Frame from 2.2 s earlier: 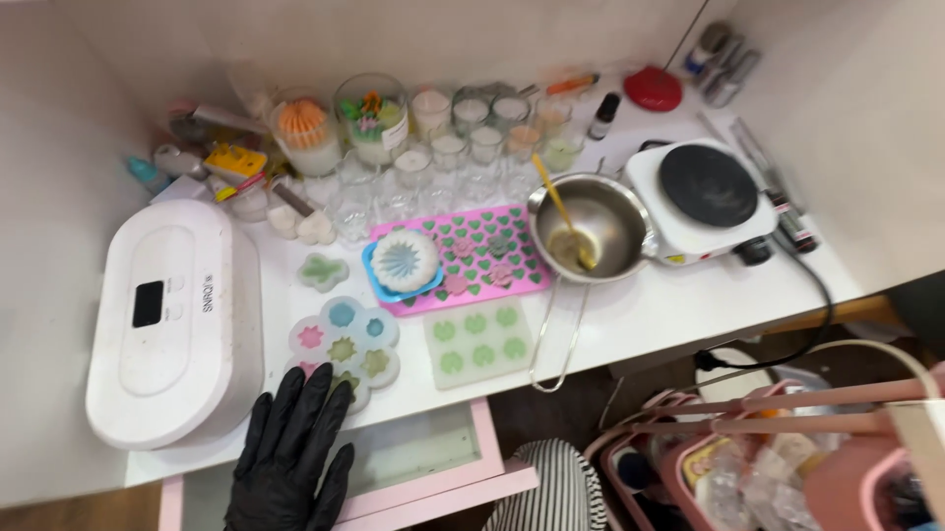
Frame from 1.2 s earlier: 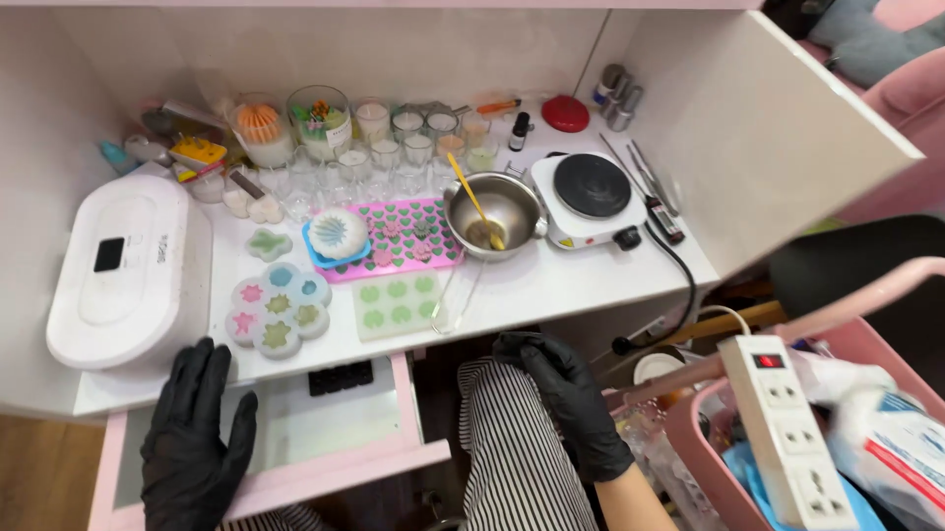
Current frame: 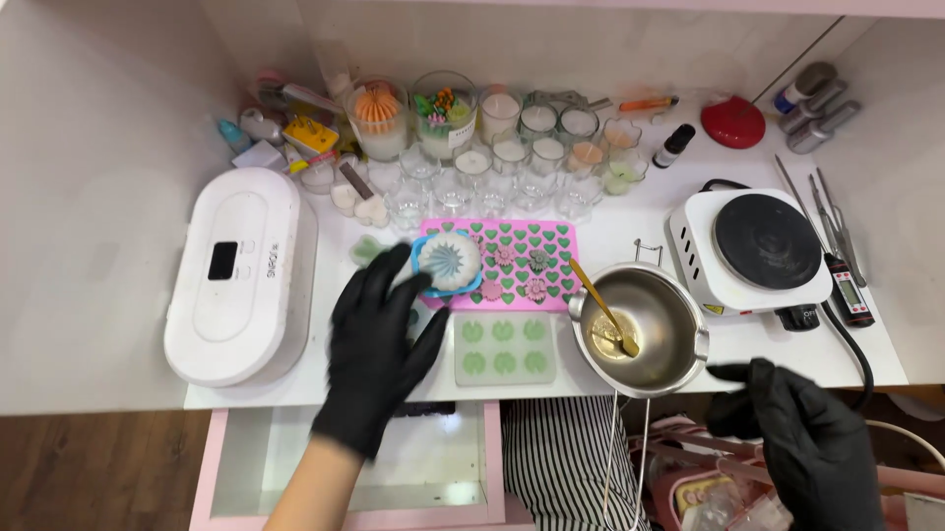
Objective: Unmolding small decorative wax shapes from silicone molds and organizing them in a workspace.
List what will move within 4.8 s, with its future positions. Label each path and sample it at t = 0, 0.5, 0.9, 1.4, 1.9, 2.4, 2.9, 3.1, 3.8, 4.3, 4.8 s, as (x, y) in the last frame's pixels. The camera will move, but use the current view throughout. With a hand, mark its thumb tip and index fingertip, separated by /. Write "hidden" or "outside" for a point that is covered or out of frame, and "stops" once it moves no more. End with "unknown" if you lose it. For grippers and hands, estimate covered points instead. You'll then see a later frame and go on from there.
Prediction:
round white silicone mold: (449, 261) (383, 199) (201, 233) (176, 297) (178, 285) stops
blue square silicone mold: (447, 279) (447, 279) (441, 294) (235, 226) (242, 213) stops
seven-cavity flower-shaped silicone mold: (415, 319) (415, 319) (415, 319) (415, 319) (415, 319) (379, 340) (427, 353) (449, 356) (551, 301) (600, 288) (602, 251)
green wax succulent: (381, 360) (381, 360) (381, 360) (381, 360) (381, 360) (397, 358) (448, 383) (465, 389) (595, 330) (623, 305) (649, 281)
green wax succulent: (353, 342) (353, 342) (353, 342) (353, 342) (353, 342) (367, 339) (409, 353) (430, 357) (551, 300) (609, 288) (614, 251)
green wax succulent: (349, 377) (349, 377) (349, 377) (349, 377) (349, 377) (363, 375) (400, 406) (417, 410) hidden hidden hidden
left hand: (438, 315)/(424, 275) (374, 214)/(358, 200) (228, 258)/(171, 223) (222, 322)/(168, 291) (391, 386)/(346, 331) (406, 381)/(326, 315) (435, 413)/(341, 333) (450, 420)/(352, 333) (563, 331)/(549, 294) (625, 312)/(604, 275) (622, 277)/(608, 244)
right hand: (757, 393)/(734, 383) (737, 303)/(706, 299) (478, 309)/(468, 297) (293, 253)/(266, 234) (513, 246)/(506, 235) (545, 238)/(539, 224) (502, 398)/(490, 392) (501, 387)/(488, 373) (623, 333)/(602, 320) (655, 307)/(648, 290) (669, 256)/(660, 239)

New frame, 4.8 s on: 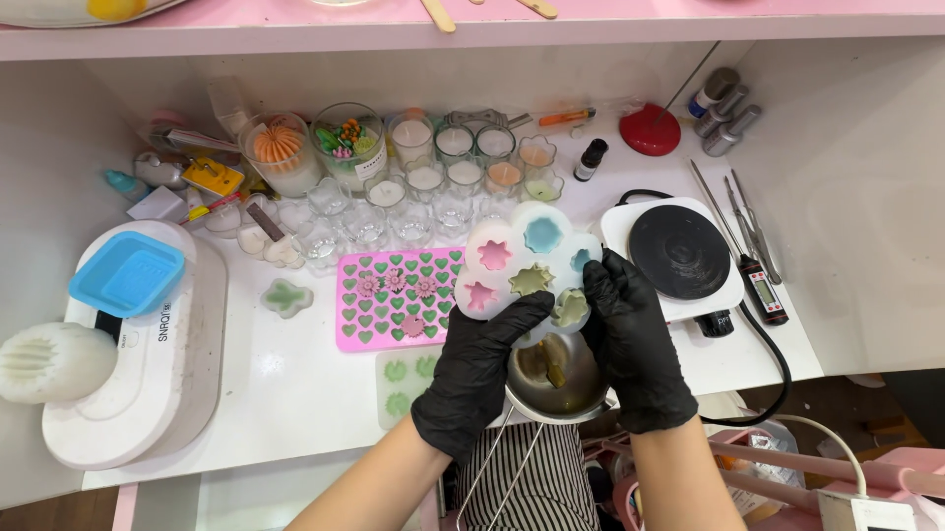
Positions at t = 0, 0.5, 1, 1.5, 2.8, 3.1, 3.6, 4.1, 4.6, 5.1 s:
seven-cavity flower-shaped silicone mold: (529, 274) (538, 268) (558, 261) (559, 257) (523, 241) (526, 284) (559, 290) (571, 316) (587, 301) (597, 291)
green wax succulent: (570, 307) (574, 317) hidden hidden (562, 333) (559, 356) hidden hidden hidden hidden
green wax succulent: (530, 280) (549, 281) (565, 293) hidden (532, 243) (527, 282) (529, 290) (531, 299) (543, 293) (543, 381)
green wax succulent: hidden hidden hidden hidden hidden (482, 307) hidden hidden hidden (559, 260)
left hand: (538, 307)/(527, 271) (547, 312)/(539, 265) (548, 317)/(547, 248) (547, 307)/(541, 249) (532, 275)/(518, 233) (467, 270)/(482, 243) (532, 314)/(519, 256) (554, 327)/(542, 269) (555, 308)/(554, 265) (527, 264)/(538, 243)
right hand: (594, 274)/(586, 256) (598, 271)/(571, 258) (582, 293)/(573, 265) (597, 292)/(583, 297) (557, 350)/(563, 304) (620, 308)/(594, 297) (564, 323)/(557, 303) (566, 351)/(564, 311) (605, 328)/(602, 305) (623, 340)/(611, 290)

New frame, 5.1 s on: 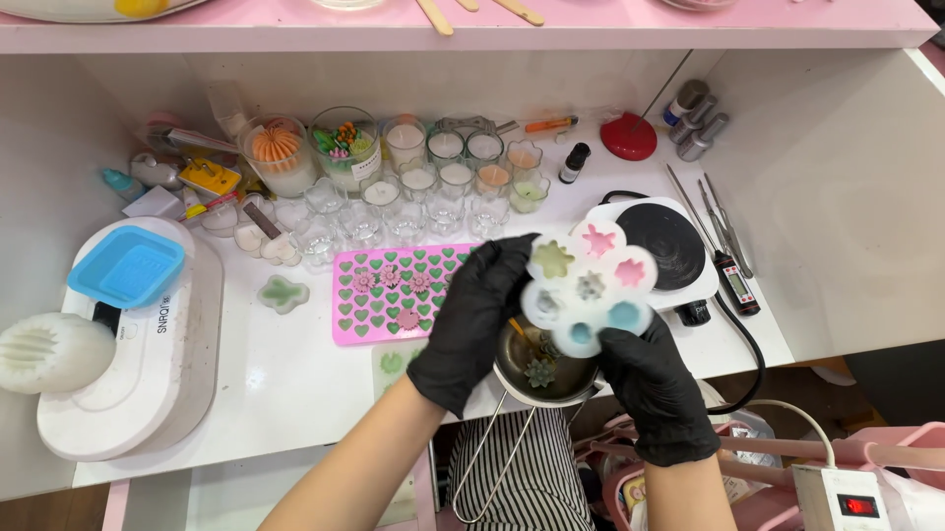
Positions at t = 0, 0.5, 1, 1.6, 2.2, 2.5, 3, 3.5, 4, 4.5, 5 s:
seven-cavity flower-shaped silicone mold: (589, 288) (561, 318) (581, 333) (593, 360) (602, 355) (607, 355) (612, 355) (613, 348) (625, 346) (568, 324) (557, 327)
green wax succulent: (552, 258) (563, 280) (580, 292) (577, 303) (599, 296) (603, 298) (588, 286) (594, 313) hidden hidden hidden
left hand: (523, 260)/(533, 241) (549, 264)/(548, 242) (579, 318)/(570, 253) (602, 330)/(601, 279) (595, 299)/(603, 273) (603, 304)/(605, 275) (578, 289)/(598, 275) (585, 286)/(593, 273) (622, 301)/(611, 273) (583, 281)/(570, 276) (556, 279)/(548, 280)
right hand: (614, 332)/(602, 287) (581, 313)/(578, 280) (597, 330)/(598, 287) (626, 359)/(615, 311) (641, 350)/(631, 302) (647, 351)/(636, 311) (658, 354)/(648, 317) (638, 345)/(642, 305) (660, 340)/(669, 285) (607, 318)/(617, 286) (602, 306)/(605, 280)

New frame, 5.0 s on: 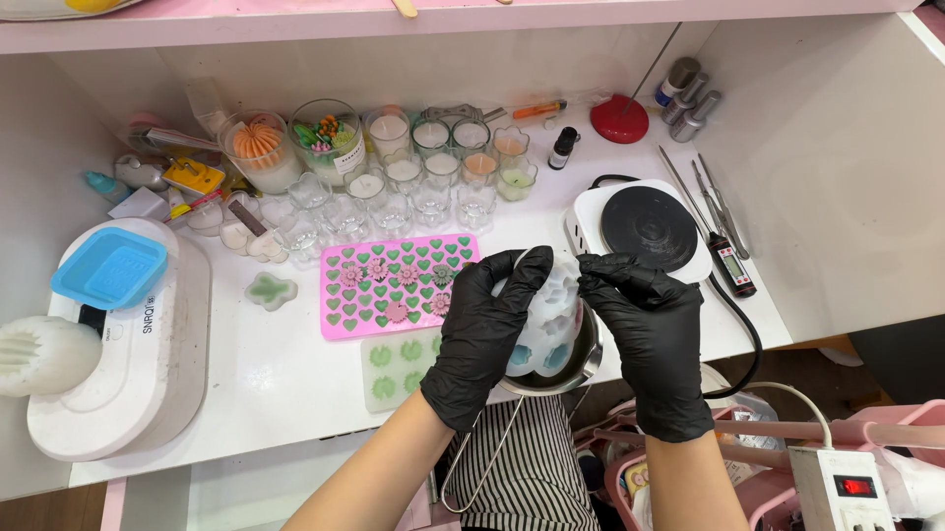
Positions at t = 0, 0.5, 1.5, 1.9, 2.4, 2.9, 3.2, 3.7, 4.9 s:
seven-cavity flower-shaped silicone mold: (545, 313) (539, 304) (551, 265) (516, 261) (406, 269) (312, 405) (342, 428) (316, 375) (325, 372)
steel melting pot with gold spoon: (549, 354) (549, 354) (549, 354) (549, 354) (549, 354) (596, 314) (707, 225) stops
left hand: (541, 264)/(535, 266) (549, 260)/(543, 258) (577, 313)/(569, 254) (529, 242)/(512, 231) (341, 241)/(379, 223) (247, 387)/(287, 366) (274, 431)/(292, 408) (259, 384)/(274, 361) (274, 379)/(280, 358)
right hand: (591, 290)/(593, 263) (579, 296)/(586, 266) (570, 305)/(585, 260) (561, 287)/(571, 250) (600, 343)/(614, 311) (667, 318)/(665, 297) (755, 254)/(752, 247) (659, 353)/(668, 334) (611, 280)/(604, 248)

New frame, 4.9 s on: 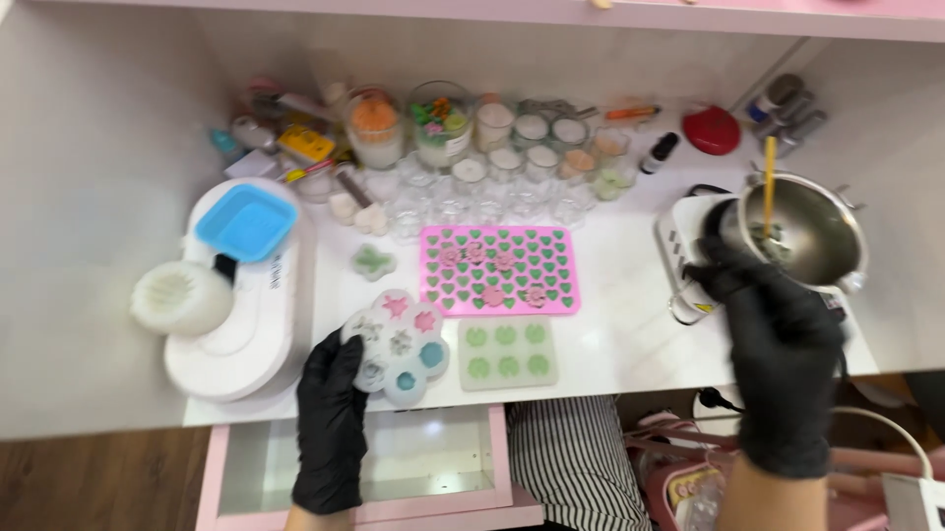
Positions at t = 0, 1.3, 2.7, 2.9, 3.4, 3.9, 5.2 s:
seven-cavity flower-shaped silicone mold: (396, 345) hidden (347, 366) stops
small clover-shaped silicone mold: (372, 261) (432, 332) (466, 323) (482, 318) (583, 278) (594, 289) (594, 289)
rectangular six-cavity silicone mold: (506, 353) (506, 353) (506, 353) (506, 353) (506, 353) (500, 355) (477, 334)
green clover wax piece: (372, 260) (433, 332) hidden (440, 306) (416, 262) (394, 220) (394, 220)
left hand: (352, 345)/(355, 327) (412, 318)/(410, 296) (448, 320)/(444, 294) (427, 293)/(435, 285) (394, 198)/(383, 197) (462, 354)/(451, 374) (450, 320)/(472, 283)
right hand: (716, 287)/(712, 255) (463, 342)/(449, 336) (501, 338)/(492, 323) (510, 331)/(502, 323) (601, 296)/(593, 287) (520, 382)/(519, 336) (498, 321)/(495, 313)

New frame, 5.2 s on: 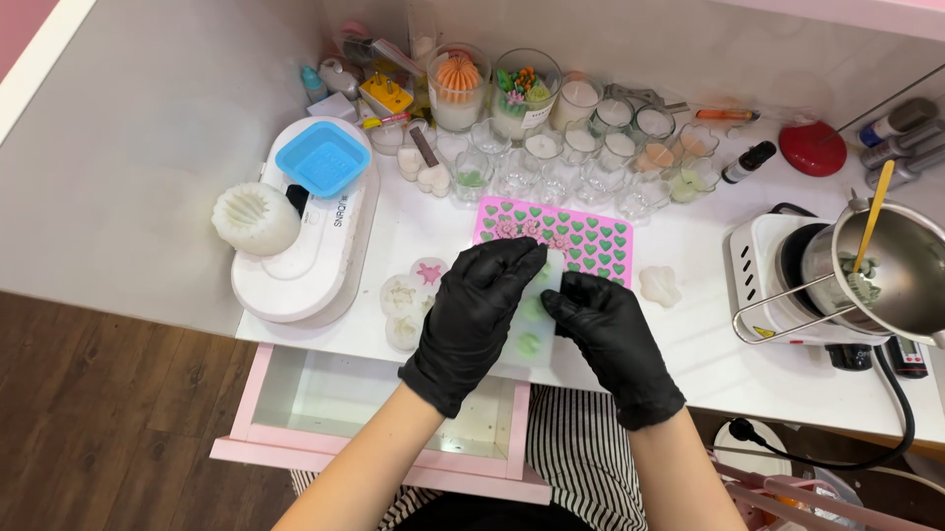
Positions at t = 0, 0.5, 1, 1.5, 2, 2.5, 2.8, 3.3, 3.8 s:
rectangular six-cavity silicone mold: (529, 310) (519, 311) (526, 289) (546, 272) (546, 283) (551, 285) (547, 282) (542, 281) (557, 274)
small green wax leaf: (543, 273) (534, 263) (483, 201) (474, 175) (474, 175) (474, 175) (474, 175) hidden hidden
small green wax leaf: hidden hidden (510, 255) (544, 236) (541, 248) (545, 255) (544, 246) (482, 173) (473, 171)
left hand: (511, 287)/(543, 253) (546, 277)/(551, 243) (468, 207)/(477, 190) (457, 159)/(462, 142) (546, 284)/(544, 227) (549, 277)/(547, 227) (554, 262)/(549, 228) (476, 155)/(469, 150) (536, 276)/(538, 236)
right hand: (554, 300)/(551, 292) (551, 302)/(549, 278) (555, 286)/(551, 268) (578, 275)/(576, 260) (570, 286)/(575, 248) (564, 281)/(567, 250) (564, 277)/(564, 250) (566, 270)/(565, 244) (581, 266)/(580, 238)

